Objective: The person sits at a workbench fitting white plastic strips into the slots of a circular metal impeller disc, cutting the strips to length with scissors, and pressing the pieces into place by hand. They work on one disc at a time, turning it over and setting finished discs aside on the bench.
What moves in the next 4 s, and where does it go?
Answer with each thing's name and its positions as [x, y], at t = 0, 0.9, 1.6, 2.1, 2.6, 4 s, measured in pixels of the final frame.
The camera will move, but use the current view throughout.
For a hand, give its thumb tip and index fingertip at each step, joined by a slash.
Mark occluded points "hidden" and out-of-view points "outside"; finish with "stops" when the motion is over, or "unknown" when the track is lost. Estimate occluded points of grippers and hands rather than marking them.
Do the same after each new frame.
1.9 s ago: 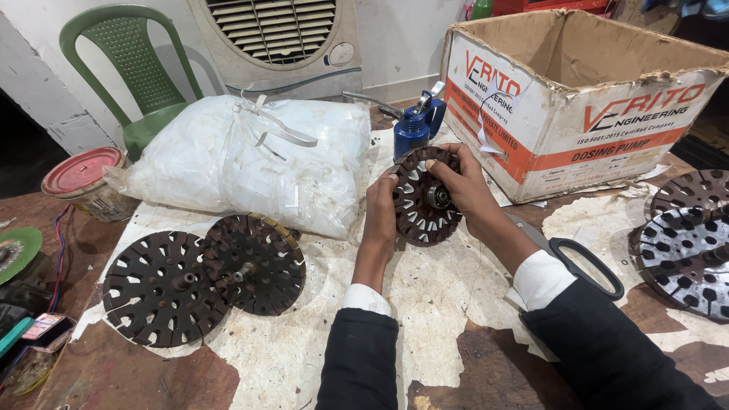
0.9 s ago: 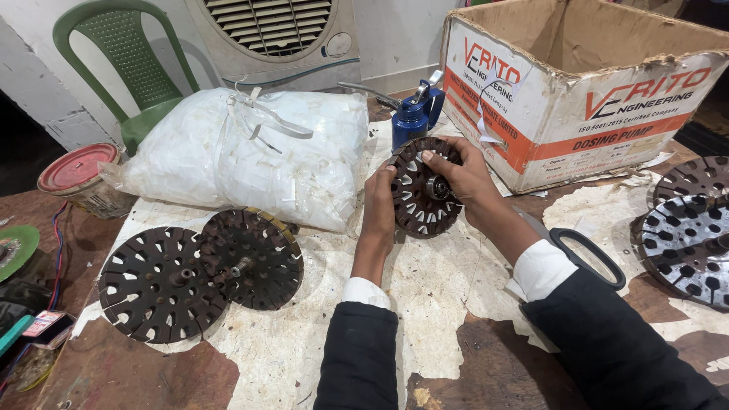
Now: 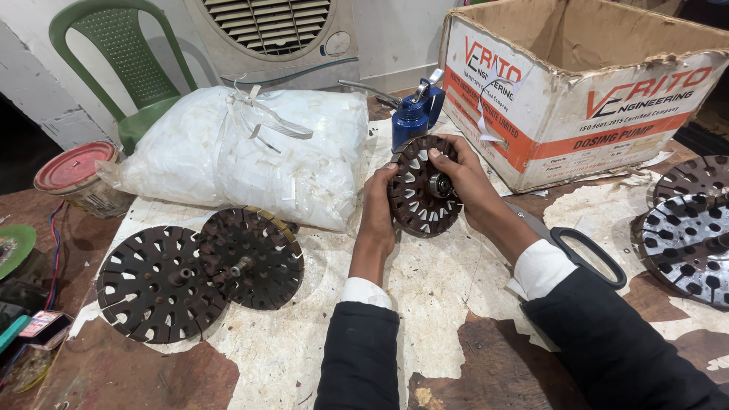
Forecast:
dark slotted metal disc with white inserts: [425, 187] [409, 183] [410, 182] [411, 182] [412, 180] [429, 187]
left hand: [390, 165]/[409, 167] [364, 155]/[378, 161] [333, 165]/[367, 159] [334, 160]/[369, 151] [371, 168]/[376, 147] [390, 163]/[399, 150]
right hand: [433, 150]/[431, 141] [434, 151]/[424, 135] [443, 145]/[431, 135] [437, 143]/[421, 159] [429, 141]/[416, 153] unknown

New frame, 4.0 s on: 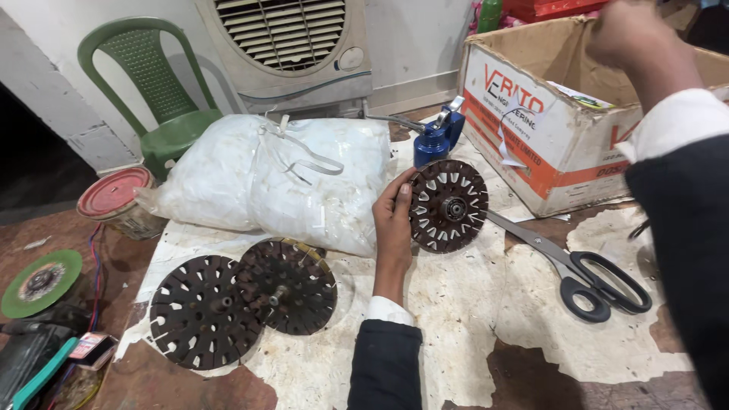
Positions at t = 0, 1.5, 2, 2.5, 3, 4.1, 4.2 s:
small white plastic strip: hidden hidden [416, 178] [415, 178] [420, 180] [553, 89] [552, 88]
left hand: [409, 182]/[417, 169] [411, 179]/[414, 163] [404, 179]/[406, 177] [405, 179]/[399, 175] [397, 175]/[405, 173] [440, 188]/[435, 168] [440, 189]/[436, 168]

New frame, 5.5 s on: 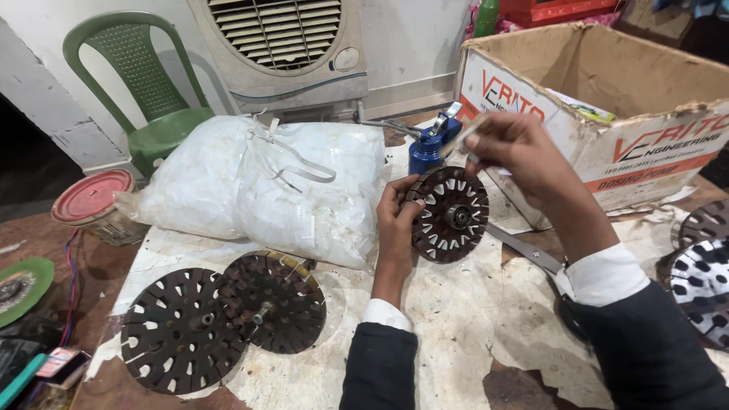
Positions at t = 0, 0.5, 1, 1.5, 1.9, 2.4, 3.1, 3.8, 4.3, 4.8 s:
small white plastic strip: hidden [436, 203] [440, 199] [439, 186] [494, 142] [562, 87] [543, 81] [519, 74] [425, 180] [420, 178]
thin wooden stick: [462, 134] [422, 194] [419, 195] [420, 191] [448, 148] [583, 60] hidden hidden hidden hidden
left hand: [421, 204]/[419, 180] [413, 188]/[422, 179] [415, 190]/[420, 196] [420, 190]/[422, 196] [421, 187]/[429, 184] [422, 192]/[426, 174] [424, 188]/[431, 171] [425, 187]/[433, 170] [425, 189]/[418, 179] [416, 187]/[409, 174]
right hand: [472, 142]/[467, 145] [430, 196]/[428, 202] [446, 193]/[428, 191] [423, 195]/[417, 190] [462, 136]/[455, 136] [558, 103]/[544, 97] [535, 85]/[545, 72] [528, 72]/[521, 60] [436, 178]/[428, 175] [430, 181]/[423, 172]

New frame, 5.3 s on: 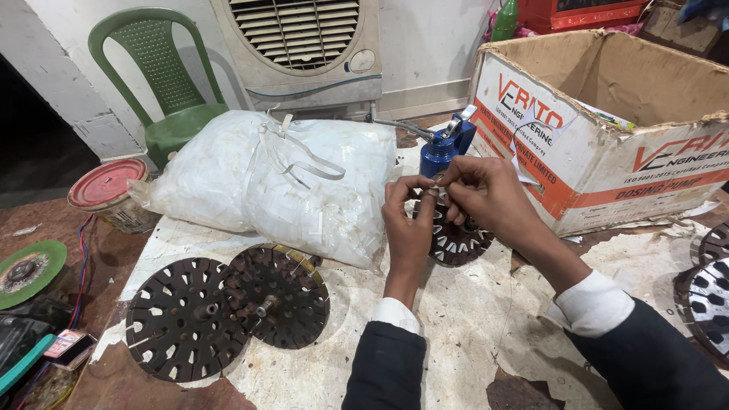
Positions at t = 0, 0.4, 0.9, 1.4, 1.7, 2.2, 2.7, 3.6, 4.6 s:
small white plastic strip: [439, 191] [431, 188] [428, 184] [433, 185] [430, 181] [434, 177] [440, 177] [433, 176] [453, 170]
left hand: [432, 190]/[431, 186] [423, 189]/[423, 186] [427, 187]/[427, 182] [427, 184]/[426, 178] [426, 180]/[423, 176] [431, 177]/[430, 175] [433, 180]/[432, 174] [428, 175]/[430, 175] [433, 183]/[442, 168]
right hand: [448, 187]/[440, 189] [450, 206]/[429, 178] [446, 206]/[432, 180] [443, 192]/[433, 173] [441, 183]/[436, 167] [455, 183]/[441, 167] [455, 177]/[448, 178] [446, 192]/[437, 179] [460, 173]/[458, 162]

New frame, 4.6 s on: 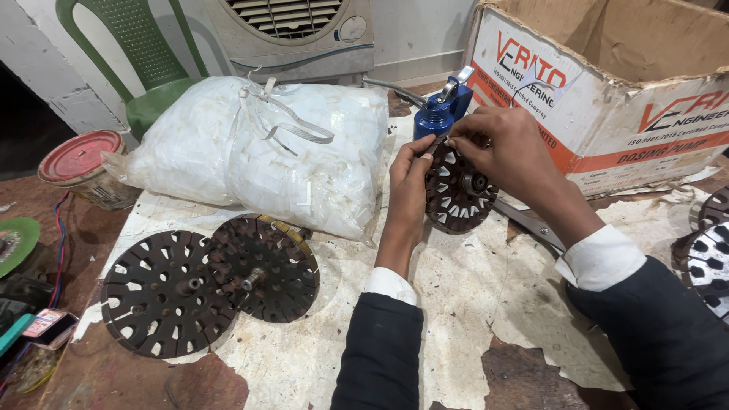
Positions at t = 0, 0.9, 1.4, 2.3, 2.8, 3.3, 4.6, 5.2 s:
dark slotted metal disc with white inserts: [459, 186] [462, 185] [459, 185] [457, 188] [457, 188] [457, 186] [414, 182] [422, 182]
large black-handled scissors: [548, 238] [548, 238] [548, 238] [548, 238] [548, 238] [548, 238] [547, 223] [547, 211]
small white plastic strip: [448, 140] [445, 141] [449, 147] [431, 153] [430, 152] [427, 153] [394, 139] [404, 140]
left hand: [427, 155]/[436, 139] [432, 157]/[441, 140] [441, 137]/[435, 136] [446, 147]/[424, 156] [445, 150]/[424, 154] [441, 147]/[426, 156] [392, 142]/[388, 147] [405, 146]/[395, 160]
right hand: [455, 143]/[453, 131] [457, 142]/[455, 130] [451, 164]/[450, 111] [454, 191]/[435, 134] [451, 191]/[436, 132] [455, 151]/[439, 134] [558, 264]/[546, 210] [565, 237]/[571, 225]

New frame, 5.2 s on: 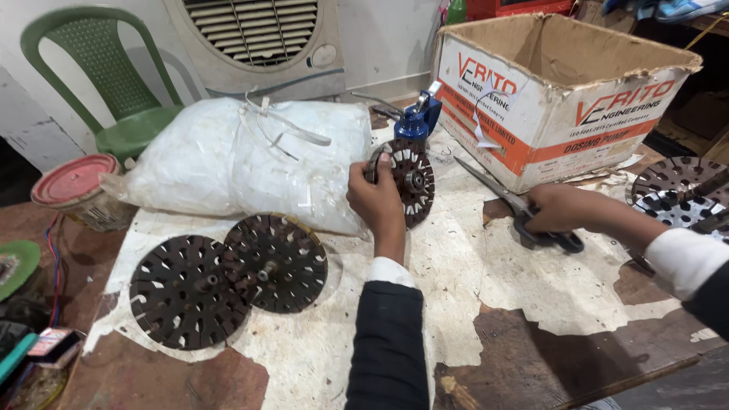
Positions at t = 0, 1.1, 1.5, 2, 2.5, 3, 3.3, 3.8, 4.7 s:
dark slotted metal disc with white inserts: [404, 183] [425, 174] [432, 173] [429, 173] [424, 178] [430, 175] stops
large black-handled scissors: [515, 204] [491, 177] [494, 175] [496, 184] [488, 178] [491, 178] [488, 175] [485, 169] [484, 165]
left hand: [386, 155]/[377, 168] [436, 164]/[415, 154] [443, 157]/[425, 147] [439, 158]/[425, 147] [431, 154]/[417, 145] [438, 156]/[424, 146] [436, 155]/[421, 147] [438, 154]/[416, 146] [446, 154]/[426, 145]
right hand: [533, 227]/[537, 217] [472, 226]/[495, 188] [484, 222]/[510, 189] [478, 238]/[496, 186] [472, 232]/[495, 175] [483, 218]/[501, 179] [477, 230]/[501, 173] [474, 230]/[496, 160] [476, 226]/[497, 158]

